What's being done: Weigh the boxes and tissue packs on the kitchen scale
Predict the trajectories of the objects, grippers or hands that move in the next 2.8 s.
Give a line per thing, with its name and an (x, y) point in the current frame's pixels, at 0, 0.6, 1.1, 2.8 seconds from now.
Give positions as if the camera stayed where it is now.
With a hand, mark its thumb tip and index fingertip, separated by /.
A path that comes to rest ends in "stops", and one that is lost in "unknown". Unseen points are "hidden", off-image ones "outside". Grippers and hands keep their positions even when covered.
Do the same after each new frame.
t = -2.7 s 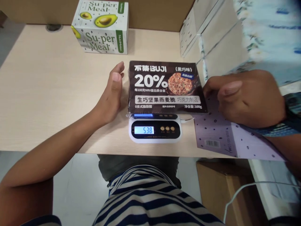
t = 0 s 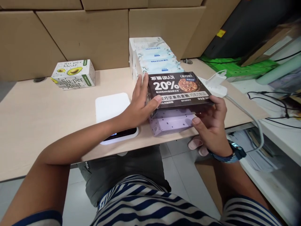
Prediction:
white Su-per Meal avocado box: (74, 74) (74, 74) (74, 74) (70, 82)
left hand: (159, 97)/(149, 73) (161, 96)/(149, 72) (153, 78)/(155, 81) (50, 76)/(58, 79)
right hand: (189, 122)/(209, 96) (189, 117)/(203, 98) (219, 98)/(204, 96) unknown

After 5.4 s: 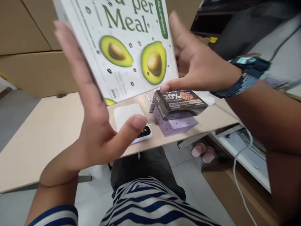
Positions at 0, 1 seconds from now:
white Su-per Meal avocado box: (125, 44) (131, 110)
left hand: (138, 109)/(84, 24) (123, 135)/(120, 111)
right hand: (158, 94)/(150, 13) (147, 124)/(138, 103)

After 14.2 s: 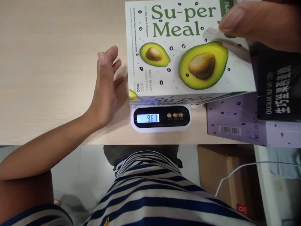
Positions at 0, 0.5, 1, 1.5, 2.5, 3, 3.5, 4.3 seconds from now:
white Su-per Meal avocado box: (188, 51) (188, 51) (164, 55) (98, 35) (99, 14) outside outside outside

